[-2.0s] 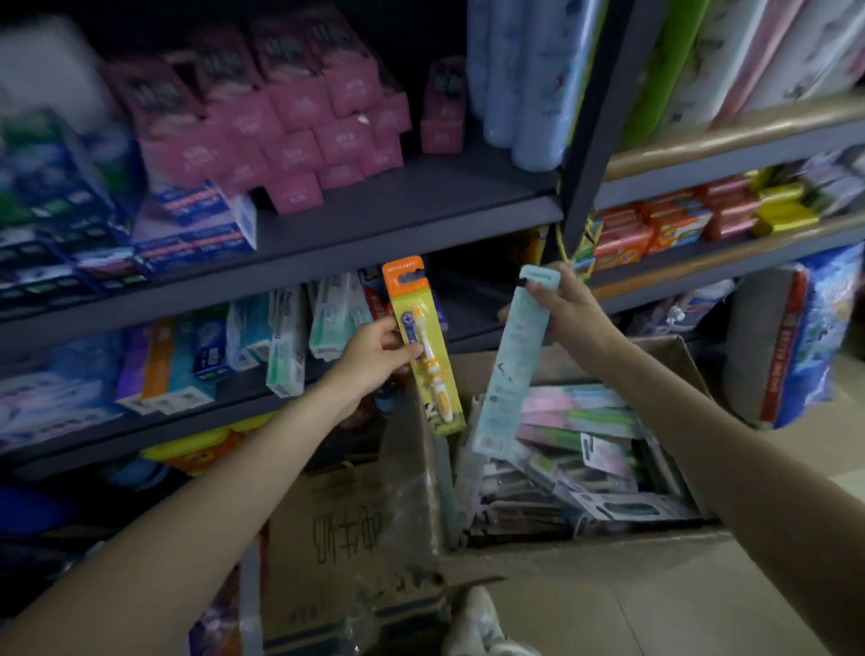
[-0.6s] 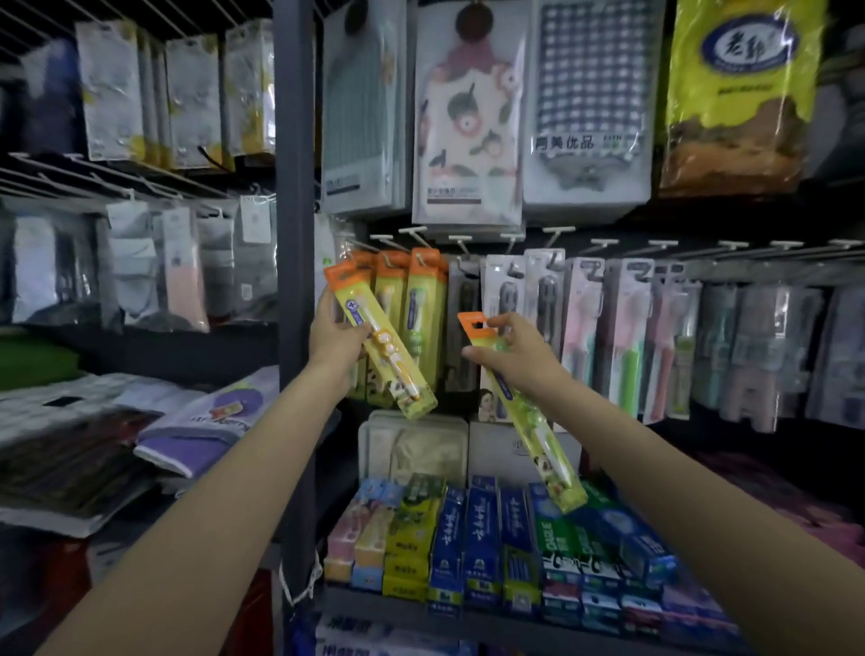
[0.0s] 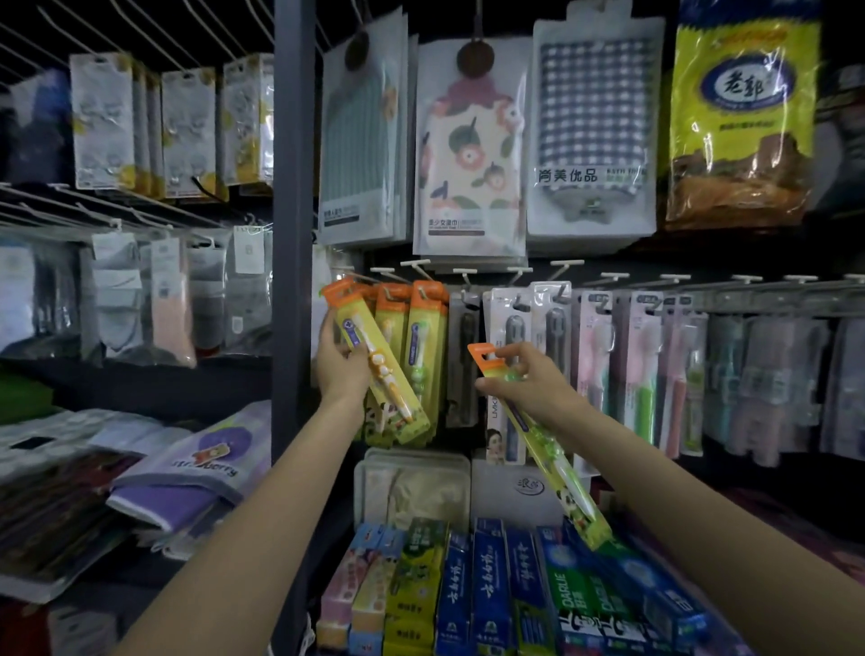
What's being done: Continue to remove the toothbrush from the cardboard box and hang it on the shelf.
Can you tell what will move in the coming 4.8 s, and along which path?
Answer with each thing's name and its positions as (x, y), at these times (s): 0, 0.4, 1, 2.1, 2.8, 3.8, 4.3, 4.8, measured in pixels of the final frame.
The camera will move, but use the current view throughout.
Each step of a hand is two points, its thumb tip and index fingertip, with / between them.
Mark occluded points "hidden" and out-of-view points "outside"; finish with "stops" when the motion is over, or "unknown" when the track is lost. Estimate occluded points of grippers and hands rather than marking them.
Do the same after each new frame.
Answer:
yellow pack with orange child's toothbrush: (376, 360) (365, 367) (348, 357) stops
yellow pack with green child's toothbrush: (541, 446) (533, 438) (442, 398) (353, 360) stops
left hand: (359, 344)/(335, 305) (355, 351)/(346, 308) (375, 396)/(379, 350) (316, 434)/(332, 413) outside outside outside outside
right hand: (474, 379)/(490, 353) (471, 378)/(486, 350) (414, 348)/(417, 310) (381, 354)/(391, 326) outside outside outside outside

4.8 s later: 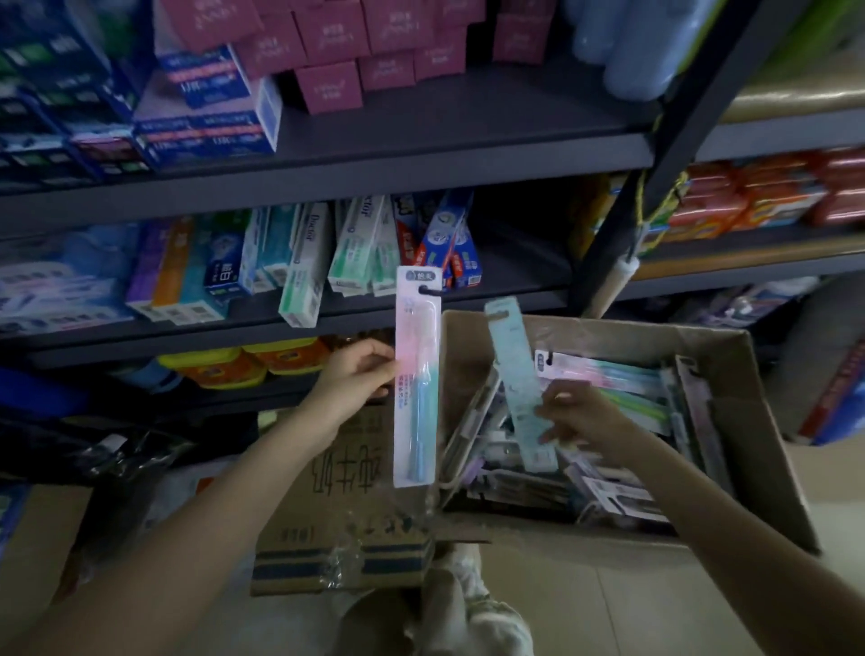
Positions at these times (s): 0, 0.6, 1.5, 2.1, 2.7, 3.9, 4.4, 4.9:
yellow pack with green child's toothbrush: (520, 385) outside hidden hidden hidden hidden hidden hidden
pink pack with blue toothbrush: (416, 376) (162, 297) outside hidden hidden hidden hidden hidden
left hand: (400, 360)/(405, 356) (131, 268)/(119, 273) unknown
right hand: (537, 414)/(548, 411) (248, 268)/(220, 259) outside unknown

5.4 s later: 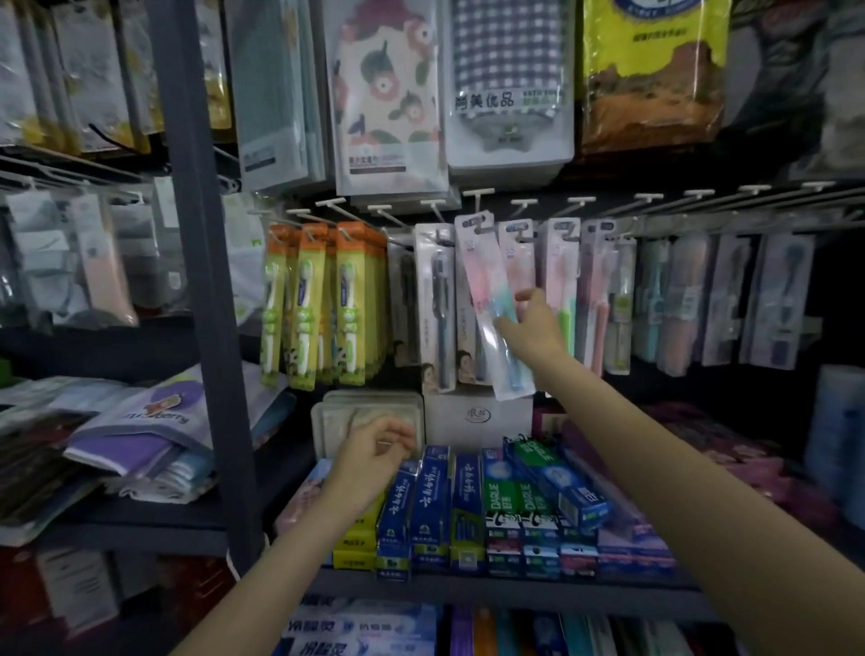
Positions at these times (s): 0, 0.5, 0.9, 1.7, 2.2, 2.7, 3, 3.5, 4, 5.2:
clear case with purple toothbrush: hidden hidden outside outside outside outside outside (620, 442) (535, 394) (637, 359)
clear case with yellow toothbrush: hidden hidden outside outside outside outside outside (754, 438) (706, 313) (676, 299)
left hand: (400, 445)/(417, 439) (649, 613)/(688, 619) outside outside outside outside outside (607, 378)/(611, 374) (552, 320)/(547, 307) (580, 312)/(568, 287)
right hand: (497, 314)/(514, 297) outside outside outside outside outside outside (733, 427)/(716, 359) (691, 291)/(694, 260) (640, 369)/(645, 326)

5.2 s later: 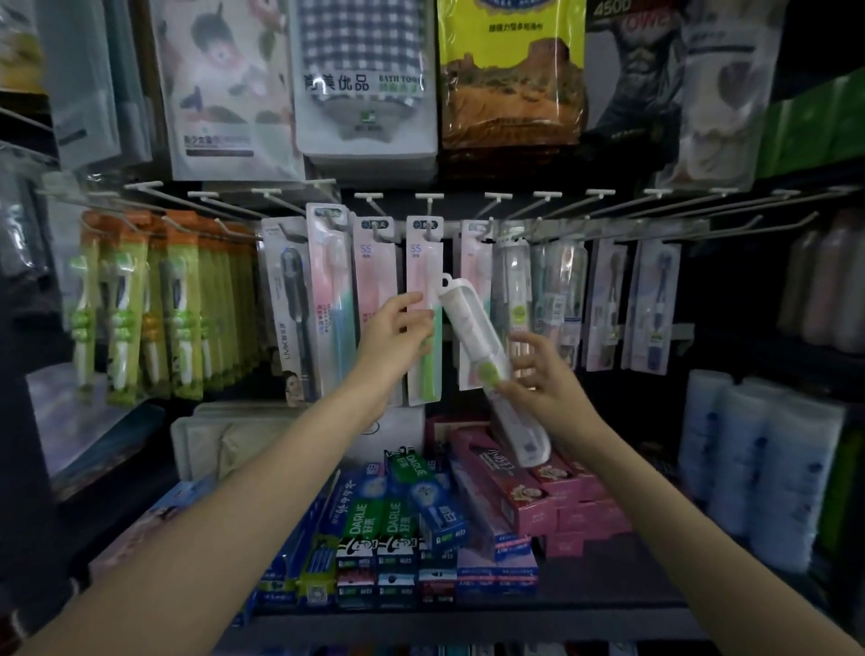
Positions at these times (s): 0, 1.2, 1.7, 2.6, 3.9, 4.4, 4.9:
clear case with purple toothbrush: (493, 371) (546, 322) (528, 314) hidden hidden (515, 316) (515, 316)
pink pack with green toothbrush: outside outside outside outside outside (566, 625) (388, 471)
pink pack with teal toothbrush: outside outside outside outside outside (702, 655) (544, 441)
left hand: (430, 321)/(424, 293) (378, 376)/(388, 350) (391, 389)/(397, 364) outside outside (569, 611)/(573, 588) (385, 434)/(364, 371)
right hand: (493, 382)/(504, 336) (559, 322)/(559, 307) (538, 310)/(541, 305) outside outside (695, 629)/(689, 591) (515, 396)/(536, 369)

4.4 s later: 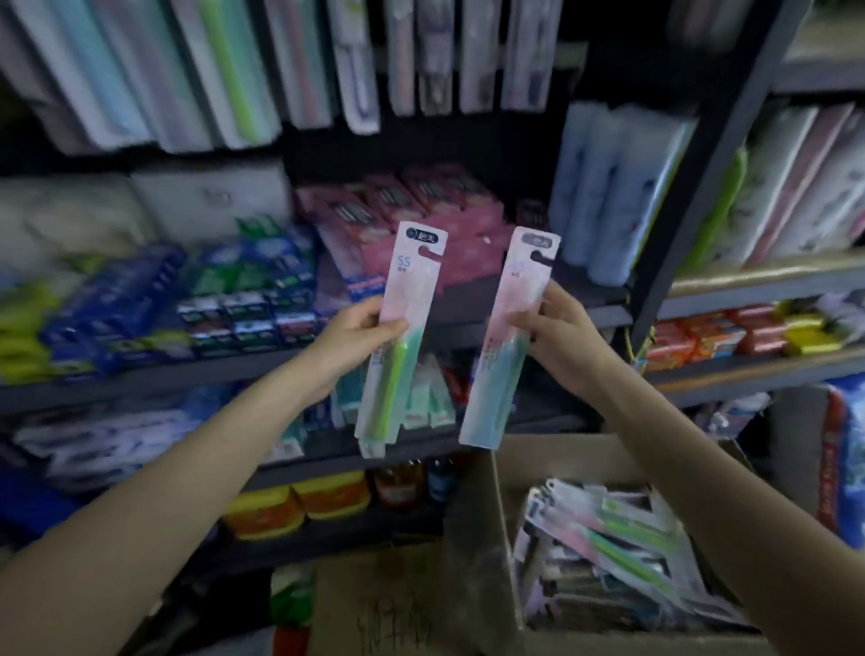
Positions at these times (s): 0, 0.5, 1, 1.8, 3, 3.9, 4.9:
pink pack with green toothbrush: (400, 333) (205, 202) (115, 178) (74, 193) (172, 21) (169, 37) (169, 37)
pink pack with teal toothbrush: (510, 338) (356, 156) outside (115, 4) (99, 17) hidden hidden
pink pack with green toothbrush: (615, 518) (615, 518) (615, 518) (615, 518) (615, 518) (615, 518) (589, 478)
pink pack with green toothbrush: (601, 548) (601, 548) (601, 548) (601, 548) (601, 548) (601, 548) (599, 531)
left hand: (405, 324)/(413, 309) (156, 152)/(104, 68) (37, 120)/outside outside outside (411, 325)/(422, 296) (566, 472)/(562, 461)
right hand: (507, 322)/(504, 292) (320, 97)/(346, 59) outside (122, 41)/outside (139, 3)/outside (573, 292)/(566, 286) (577, 521)/(584, 516)

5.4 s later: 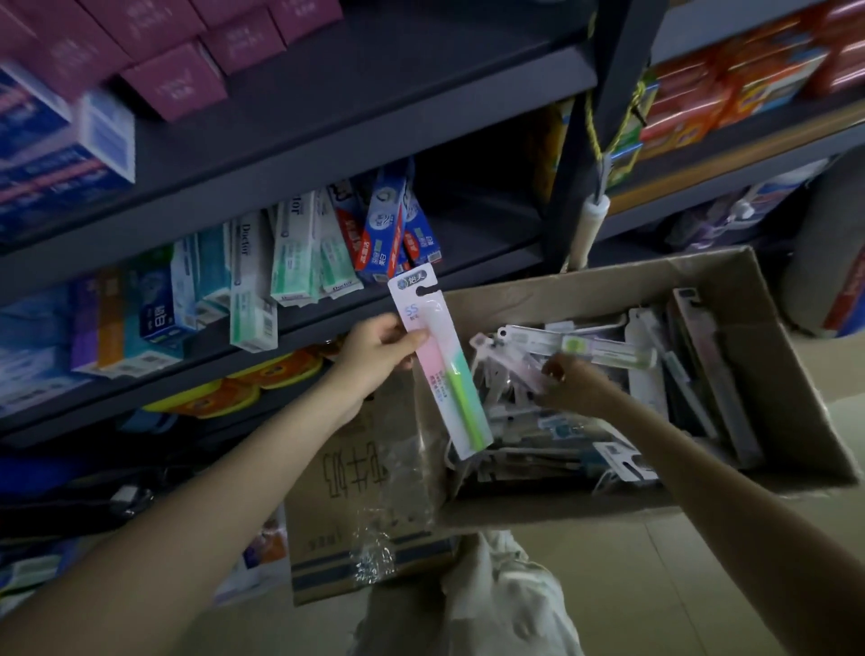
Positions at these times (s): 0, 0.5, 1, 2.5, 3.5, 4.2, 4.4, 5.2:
pink pack with green toothbrush: (441, 361) (53, 420) hidden hidden hidden hidden hidden hidden
pink pack with green toothbrush: (541, 385) outside hidden hidden hidden hidden hidden hidden
left hand: (424, 330)/(431, 326) (201, 266)/(208, 249) unknown
right hand: (538, 393)/(543, 379) (335, 296)/(313, 310) unknown

